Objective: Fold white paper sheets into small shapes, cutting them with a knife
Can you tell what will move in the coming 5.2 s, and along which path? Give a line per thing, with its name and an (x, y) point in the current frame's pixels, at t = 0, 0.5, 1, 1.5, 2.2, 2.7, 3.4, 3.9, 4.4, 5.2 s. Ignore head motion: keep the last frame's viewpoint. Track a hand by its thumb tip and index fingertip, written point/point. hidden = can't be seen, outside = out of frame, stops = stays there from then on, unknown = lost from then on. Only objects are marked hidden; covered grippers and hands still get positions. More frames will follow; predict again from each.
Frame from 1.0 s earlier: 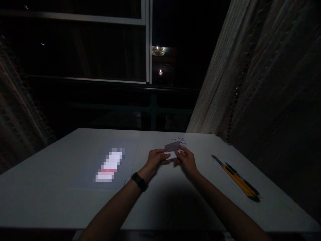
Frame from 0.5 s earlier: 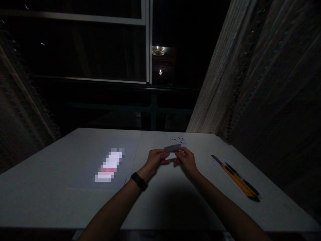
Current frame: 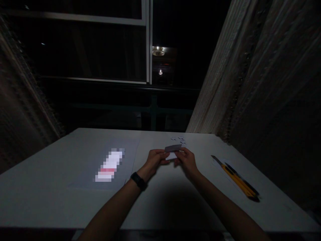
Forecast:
left hand: (171, 155)/(170, 152) (171, 154)/(171, 153) (172, 155)/(169, 158) (173, 155)/(170, 156) (172, 156)/(168, 159) (172, 157)/(169, 158) (171, 157)/(169, 158) (172, 156)/(170, 156) stops
right hand: (175, 153)/(176, 151) (176, 152)/(177, 150) (174, 154)/(176, 152) (174, 155)/(175, 153) (173, 155)/(175, 154) (172, 156)/(174, 154) (170, 159)/(173, 155) (172, 156)/(172, 154) (172, 157)/(172, 152) (168, 160)/(175, 148)

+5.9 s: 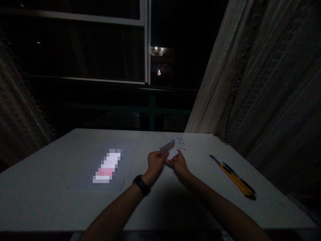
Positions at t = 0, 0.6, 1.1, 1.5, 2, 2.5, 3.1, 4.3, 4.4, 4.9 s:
small folded white paper: (169, 150) (167, 148) (168, 151) (168, 151) (169, 152) (172, 152) (172, 150) (165, 144) (167, 144) (171, 157)
left hand: (169, 154)/(168, 155) (168, 152)/(167, 154) (170, 155)/(168, 156) (170, 154)/(168, 156) (171, 156)/(169, 154) (174, 162)/(171, 158) (170, 157)/(166, 153) (165, 153)/(161, 147) (166, 153)/(163, 147) (170, 156)/(170, 157)
right hand: (165, 160)/(171, 152) (167, 157)/(170, 157) (170, 156)/(171, 157) (172, 153)/(175, 158) (172, 154)/(174, 150) (173, 155)/(173, 151) (172, 157)/(173, 151) (178, 153)/(179, 144) (174, 158)/(171, 152) (174, 155)/(171, 157)

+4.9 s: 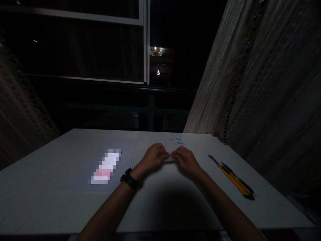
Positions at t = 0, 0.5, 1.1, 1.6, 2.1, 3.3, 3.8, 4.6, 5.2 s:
small folded white paper: (170, 157) (172, 162) (170, 161) (168, 154) (169, 146) (163, 161) (167, 173) (165, 166) (164, 162)
left hand: (169, 156)/(170, 158) (167, 159)/(168, 163) (167, 157)/(167, 158) (166, 154)/(166, 157) (163, 154)/(164, 152) (167, 158)/(166, 154) (169, 170)/(168, 159) (166, 161)/(163, 158) (165, 159)/(162, 156)
right hand: (173, 155)/(171, 157) (175, 158)/(174, 160) (174, 158)/(172, 160) (173, 155)/(170, 156) (182, 144)/(182, 143) (172, 163)/(166, 149) (173, 176)/(167, 174) (173, 174)/(168, 171) (172, 169)/(170, 166)

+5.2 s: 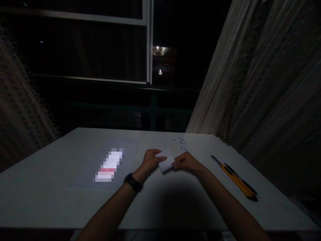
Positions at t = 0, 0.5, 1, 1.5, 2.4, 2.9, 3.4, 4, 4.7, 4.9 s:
small folded white paper: (166, 161) (167, 159) (167, 163) (168, 162) (167, 165) (167, 167) (161, 161) (166, 168) (168, 164) (169, 163)
left hand: (167, 158)/(164, 156) (168, 160)/(168, 157) (166, 160)/(165, 160) (166, 158)/(164, 158) (168, 157)/(164, 160) (167, 157)/(165, 160) (162, 150)/(161, 153) (171, 162)/(168, 164) (166, 157)/(167, 155) (166, 155)/(167, 154)
right hand: (174, 169)/(172, 165) (173, 159)/(174, 159) (177, 169)/(176, 167) (178, 168)/(177, 165) (171, 160)/(172, 163) (171, 164)/(172, 169) (177, 158)/(174, 157) (173, 164)/(174, 166) (171, 156)/(170, 154) (172, 156)/(170, 153)

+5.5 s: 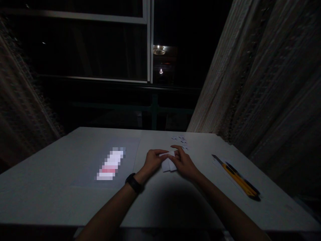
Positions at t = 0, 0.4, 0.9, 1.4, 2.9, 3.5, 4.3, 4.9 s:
right hand: (171, 157)/(171, 148) (170, 157)/(170, 146) (171, 159)/(170, 147) (171, 159)/(169, 148) (172, 157)/(171, 148) (172, 157)/(171, 150) (172, 158)/(169, 150) (170, 158)/(168, 155)

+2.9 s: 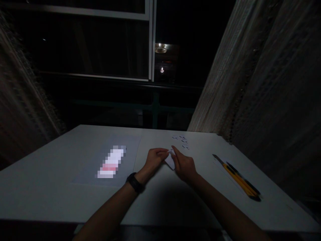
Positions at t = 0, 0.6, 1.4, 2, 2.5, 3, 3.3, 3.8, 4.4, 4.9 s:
small folded white paper: (170, 160) (170, 160) (170, 161) (170, 162) (171, 161) (171, 162) (172, 164) (172, 164) (173, 166) (173, 158)
left hand: (170, 154)/(170, 152) (171, 154)/(171, 153) (170, 155)/(170, 154) (170, 156)/(170, 156) (169, 156)/(171, 156) (169, 157)/(171, 157) (171, 158)/(170, 157) (172, 160)/(171, 159) (171, 162)/(168, 163) (170, 156)/(166, 157)
right hand: (173, 156)/(172, 147) (173, 156)/(172, 149) (173, 157)/(170, 149) (171, 157)/(169, 154) (172, 155)/(171, 154) (172, 154)/(172, 155) (172, 155)/(172, 156) (173, 156)/(171, 156) (172, 160)/(171, 155) (174, 159)/(173, 152)

